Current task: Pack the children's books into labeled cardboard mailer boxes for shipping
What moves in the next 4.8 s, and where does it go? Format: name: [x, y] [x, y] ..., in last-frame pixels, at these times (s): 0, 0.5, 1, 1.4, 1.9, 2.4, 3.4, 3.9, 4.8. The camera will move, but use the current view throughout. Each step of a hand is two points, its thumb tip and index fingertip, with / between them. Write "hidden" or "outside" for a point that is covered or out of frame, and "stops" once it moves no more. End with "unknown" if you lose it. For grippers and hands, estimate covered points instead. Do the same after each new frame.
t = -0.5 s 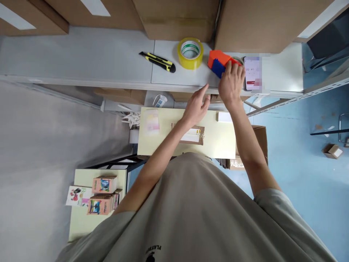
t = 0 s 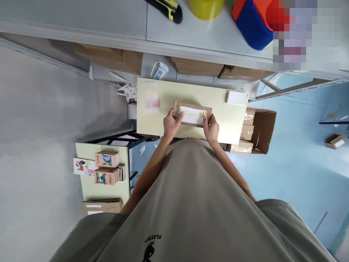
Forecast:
small brown cardboard mailer box: [193, 115] [193, 113] [192, 110] [193, 110] [192, 113] [192, 106] [193, 109] stops
pastel book in translucent wrap: [151, 98] [151, 98] [151, 98] [151, 98] [151, 98] [151, 98] [154, 97] [139, 91] [195, 109]
left hand: [182, 112]/[178, 112] [176, 107]/[176, 115] [176, 125]/[177, 122] [177, 107]/[177, 103] [177, 108]/[173, 107] [173, 99]/[170, 110] unknown
right hand: [206, 117]/[205, 116] [213, 115]/[210, 111] [207, 125]/[206, 124] [211, 109]/[210, 110] [211, 112]/[209, 117] [216, 106]/[215, 117] [156, 101]/[159, 100] [141, 96]/[147, 96] [205, 107]/[200, 104]

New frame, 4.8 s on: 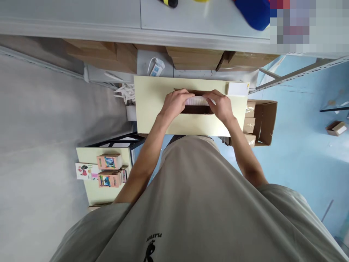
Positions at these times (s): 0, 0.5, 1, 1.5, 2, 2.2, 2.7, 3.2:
left hand: [186, 99]/[195, 96] [168, 100]/[173, 94] [184, 113]/[183, 105] [181, 105]/[179, 95] [178, 109]/[180, 104] [178, 109]/[181, 106] [178, 107]/[181, 105] [178, 34]/[181, 22]
right hand: [206, 98]/[201, 97] [220, 101]/[215, 98] [201, 113]/[202, 107] [208, 107]/[207, 97] [208, 107]/[206, 106] [208, 107]/[206, 107] [208, 106]/[206, 108] [211, 20]/outside

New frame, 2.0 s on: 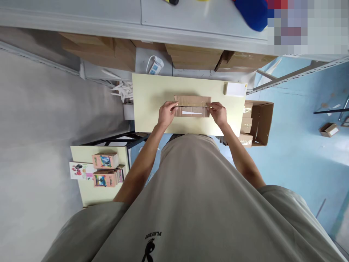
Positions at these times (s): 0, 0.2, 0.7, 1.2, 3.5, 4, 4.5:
blue and orange tape dispenser: [255, 12] [255, 12] [255, 12] [255, 12] hidden [183, 119] [197, 112]
left hand: [177, 107]/[179, 103] [177, 108]/[180, 105] [177, 106]/[179, 104] [179, 31]/[182, 20] [165, 107]/[174, 108] [172, 109]/[171, 112] [166, 102]/[165, 107]
right hand: [207, 106]/[205, 106] [207, 106]/[205, 107] [207, 105]/[205, 107] [211, 18]/outside unknown

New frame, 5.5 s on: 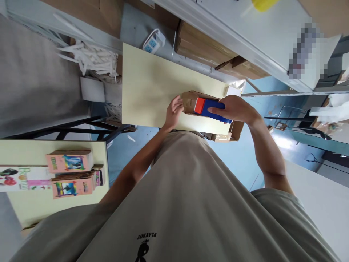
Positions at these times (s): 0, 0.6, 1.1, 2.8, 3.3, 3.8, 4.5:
small brown cardboard mailer box: [200, 103] [206, 103] [208, 106] hidden hidden [202, 106] [201, 104]
blue and orange tape dispenser: [212, 109] [209, 112] [213, 112] [217, 106] [217, 110] [215, 106] [206, 98]
left hand: [187, 104]/[181, 96] [197, 112]/[196, 91] [198, 114]/[199, 96] unknown
right hand: [203, 111]/[217, 114] [202, 113]/[214, 116] [207, 113]/[219, 116] [211, 107]/[222, 108] [208, 111]/[220, 110] [207, 107]/[220, 107] [200, 98]/[217, 103]

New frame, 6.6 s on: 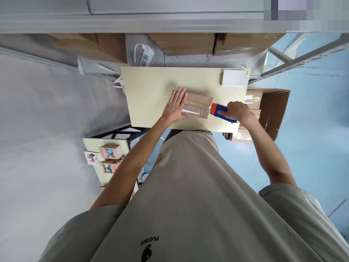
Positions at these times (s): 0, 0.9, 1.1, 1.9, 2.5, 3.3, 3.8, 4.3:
small brown cardboard mailer box: [194, 105] [191, 107] [191, 108] [192, 107] [187, 115] [190, 106] [190, 108] [183, 95]
blue and orange tape dispenser: [223, 113] [229, 110] [229, 110] [224, 106] outside outside stops
left hand: [193, 116]/[188, 93] [194, 119]/[185, 96] [195, 119]/[185, 95] [195, 119]/[184, 95] [227, 44]/outside [180, 107]/[178, 110] [175, 105]/[177, 111] [170, 110]/[171, 109]
right hand: [215, 113]/[227, 114] [222, 113]/[232, 111] [222, 114]/[232, 111] [223, 109]/[229, 109] outside [202, 106]/[206, 100] [207, 105]/[206, 103] [202, 110]/[203, 111]

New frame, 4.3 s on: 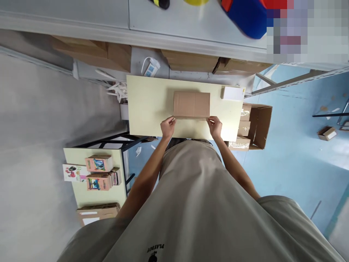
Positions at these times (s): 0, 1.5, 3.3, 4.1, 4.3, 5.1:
small brown cardboard mailer box: [191, 105] [191, 114] stops
white shipping label: [233, 93] [230, 93] [216, 82] [186, 105] [172, 108] [156, 108]
left hand: [175, 119]/[176, 118] [221, 99]/[222, 96] [215, 77]/[207, 83] [174, 114]/[173, 109] [157, 121]/[157, 122] [143, 126]/[144, 128]
right hand: [207, 119]/[207, 120] [238, 97]/[237, 96] [221, 83]/[223, 91] [192, 102]/[196, 108] [179, 103]/[188, 108] [167, 101]/[178, 105]

